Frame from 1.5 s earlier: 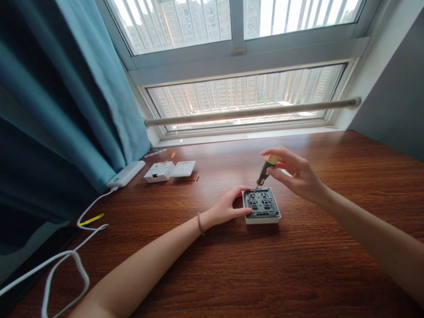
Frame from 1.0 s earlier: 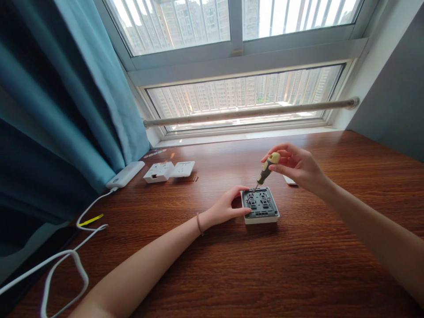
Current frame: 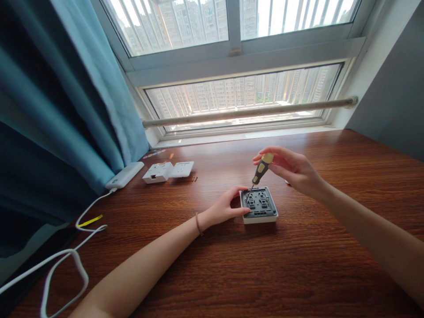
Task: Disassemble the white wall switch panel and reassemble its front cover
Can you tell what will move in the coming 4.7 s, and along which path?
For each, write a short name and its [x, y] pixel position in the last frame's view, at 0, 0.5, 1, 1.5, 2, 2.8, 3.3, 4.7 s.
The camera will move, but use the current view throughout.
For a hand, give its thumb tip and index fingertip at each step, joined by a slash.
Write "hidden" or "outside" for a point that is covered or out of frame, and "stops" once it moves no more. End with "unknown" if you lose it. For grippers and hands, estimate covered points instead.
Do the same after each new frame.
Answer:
right hand: [269, 167]/[261, 156] [271, 162]/[263, 151] [268, 166]/[262, 152] [268, 167]/[261, 152] [267, 164]/[262, 151] [266, 162]/[264, 152] [265, 163]/[264, 153] [271, 158]/[267, 148]

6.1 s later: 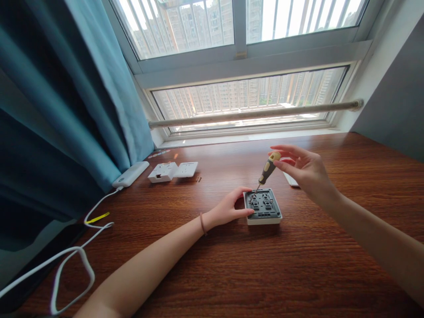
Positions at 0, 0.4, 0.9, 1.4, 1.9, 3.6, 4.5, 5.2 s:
right hand: [274, 162]/[272, 150] [274, 162]/[271, 151] [272, 164]/[272, 153] [273, 163]/[273, 153] [273, 163]/[274, 153] [270, 170]/[272, 151] [271, 169]/[273, 156] [272, 165]/[273, 150]

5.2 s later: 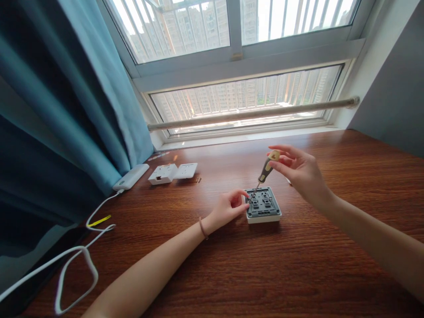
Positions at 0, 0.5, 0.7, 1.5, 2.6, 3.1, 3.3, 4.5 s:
yellow and black screwdriver: [265, 171] [266, 173] [266, 170] [272, 189] stops
small metal screw: [250, 200] [251, 201] [250, 201] [250, 201] [200, 176] hidden hidden hidden
left hand: [251, 205]/[249, 199] [251, 205]/[250, 202] [251, 206]/[250, 202] [252, 201]/[251, 203] [203, 173]/[203, 175] [205, 177]/[205, 179] [205, 176]/[204, 179] [204, 186]/[202, 190]
right hand: [269, 163]/[270, 149] [270, 163]/[271, 153] [273, 160]/[275, 143] [263, 171]/[265, 172] [261, 175]/[262, 174] stops

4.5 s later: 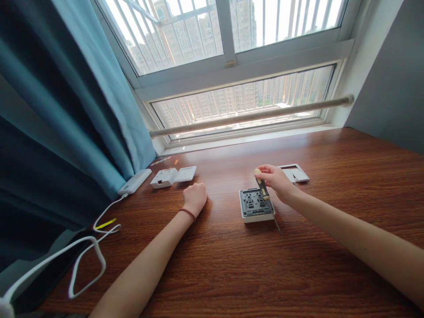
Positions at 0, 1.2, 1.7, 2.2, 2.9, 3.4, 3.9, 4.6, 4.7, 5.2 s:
yellow and black screwdriver: [264, 190] [242, 170] [242, 172] [248, 172] [246, 166] [250, 165] [258, 166] [251, 164] stops
white switch box with exposed gray mechanism: [257, 205] [257, 204] [257, 204] [257, 204] [255, 196] stops
left hand: [203, 188]/[201, 192] [246, 163]/[244, 166] [249, 168]/[245, 169] [257, 169]/[252, 170] [252, 160]/[248, 161] [258, 166]/[255, 163] [264, 173]/[261, 161] [260, 168]/[256, 163] stops
right hand: [254, 175]/[255, 173] [270, 221]/[261, 182] [269, 219]/[260, 185] [269, 220]/[260, 185] [265, 209]/[258, 178] stops

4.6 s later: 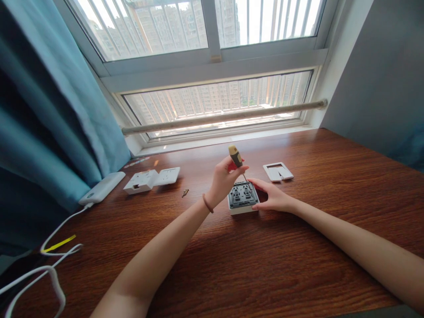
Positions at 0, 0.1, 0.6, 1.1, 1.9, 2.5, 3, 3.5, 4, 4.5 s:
yellow and black screwdriver: [239, 164] [239, 164] [241, 165] [245, 165] [248, 161] [248, 160] [250, 164] [245, 161] [251, 163] [248, 160]
left hand: [248, 168]/[245, 163] [248, 167]/[245, 163] [249, 169]/[247, 164] [250, 170]/[250, 162] [254, 165]/[256, 158] [255, 165]/[255, 158] [258, 172]/[251, 162] [251, 166]/[255, 157] [259, 174]/[253, 165] [252, 168]/[259, 159]

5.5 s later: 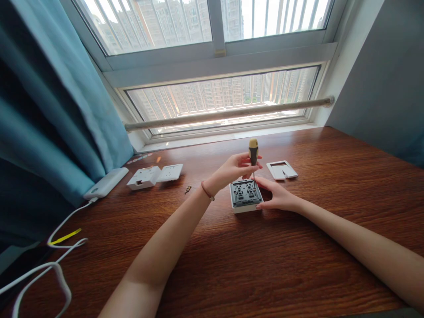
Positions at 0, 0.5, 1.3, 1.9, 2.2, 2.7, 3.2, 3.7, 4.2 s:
yellow and black screwdriver: [254, 159] [255, 160] [257, 162] [254, 159] [254, 160] [258, 159] [246, 160] stops
left hand: [260, 169]/[265, 158] [263, 171]/[262, 163] [266, 173]/[263, 168] [263, 170]/[265, 162] [263, 173]/[260, 167] [260, 166]/[259, 162] [260, 167]/[255, 159] [257, 168]/[255, 159] [251, 168]/[254, 155]

